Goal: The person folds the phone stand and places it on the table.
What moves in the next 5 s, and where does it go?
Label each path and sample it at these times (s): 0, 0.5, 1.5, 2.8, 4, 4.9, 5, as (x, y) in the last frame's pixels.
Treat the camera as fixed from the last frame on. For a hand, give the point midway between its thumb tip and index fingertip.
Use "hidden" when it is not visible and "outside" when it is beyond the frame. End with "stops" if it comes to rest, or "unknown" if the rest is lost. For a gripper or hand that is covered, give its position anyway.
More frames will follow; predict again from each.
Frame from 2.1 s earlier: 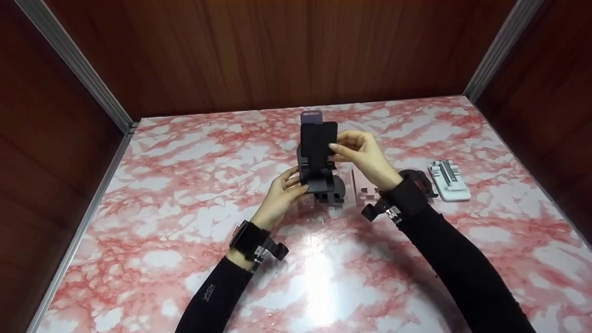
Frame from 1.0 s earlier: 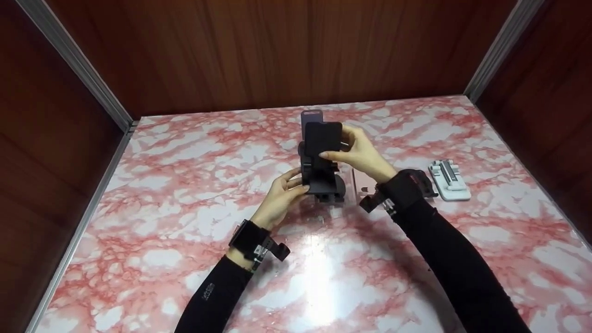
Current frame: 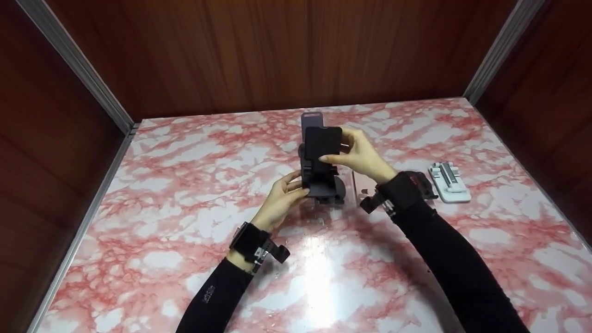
black rectangular folding phone stand: (321, 163) (321, 165) (317, 170) stops
left hand: (310, 177) (311, 178) (303, 166) (308, 167) (305, 170) stops
right hand: (325, 146) (325, 142) (327, 151) (319, 160) (330, 166) (330, 170) (330, 171)

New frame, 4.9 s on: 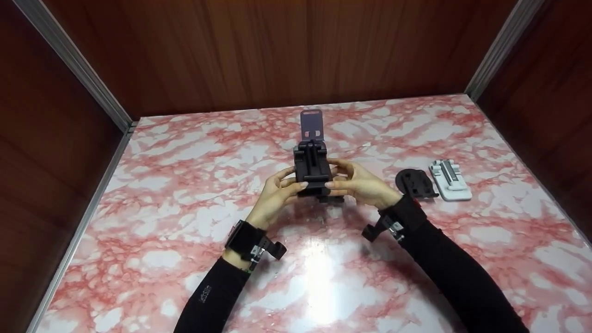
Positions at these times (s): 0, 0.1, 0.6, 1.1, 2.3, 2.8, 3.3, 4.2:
black rectangular folding phone stand: (313, 169) (313, 169) (313, 168) (313, 168) (302, 174) (297, 183) (295, 186) (293, 192)
left hand: (306, 172) (306, 173) (307, 174) (307, 175) (298, 176) (294, 183) (291, 184) (280, 171)

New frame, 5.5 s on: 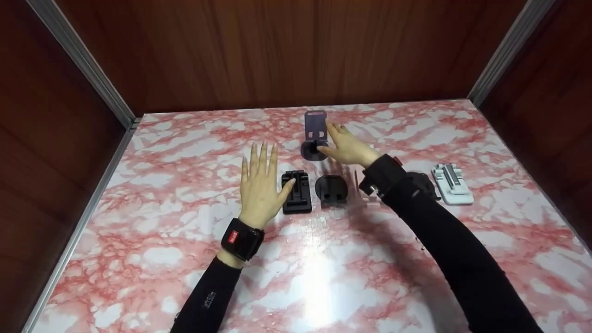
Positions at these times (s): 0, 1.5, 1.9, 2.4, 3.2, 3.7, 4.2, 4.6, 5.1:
purple round-base phone stand: (315, 136) (315, 138) (315, 134) (310, 144) (306, 159) (304, 160) (308, 160) (307, 160) (307, 166)
left hand: (288, 160) (291, 164) (292, 164) (293, 159) (299, 171) (297, 171) stops
right hand: (328, 130) (327, 127) (330, 121) (326, 129) (321, 142) (323, 146) (326, 146) (327, 150) (330, 159)

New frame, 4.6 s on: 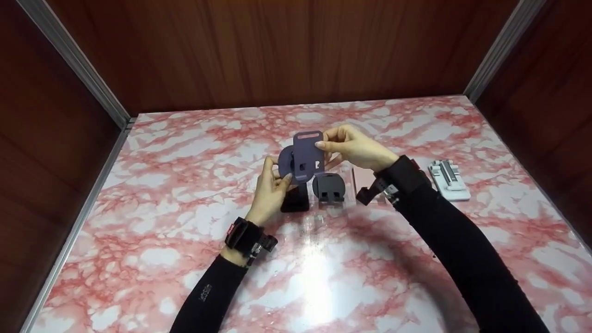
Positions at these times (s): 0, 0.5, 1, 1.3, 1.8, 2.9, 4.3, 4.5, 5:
purple round-base phone stand: (303, 158) (304, 165) (304, 167) (299, 162) (297, 159) (301, 170) (304, 174) (299, 172) (266, 170)
left hand: (293, 168) (292, 167) (291, 165) (289, 164) (290, 164) (301, 164) (304, 166) (297, 163) (264, 163)
right hand: (323, 147) (326, 157) (322, 161) (317, 154) (312, 153) (313, 165) (314, 170) (313, 161) (333, 154)

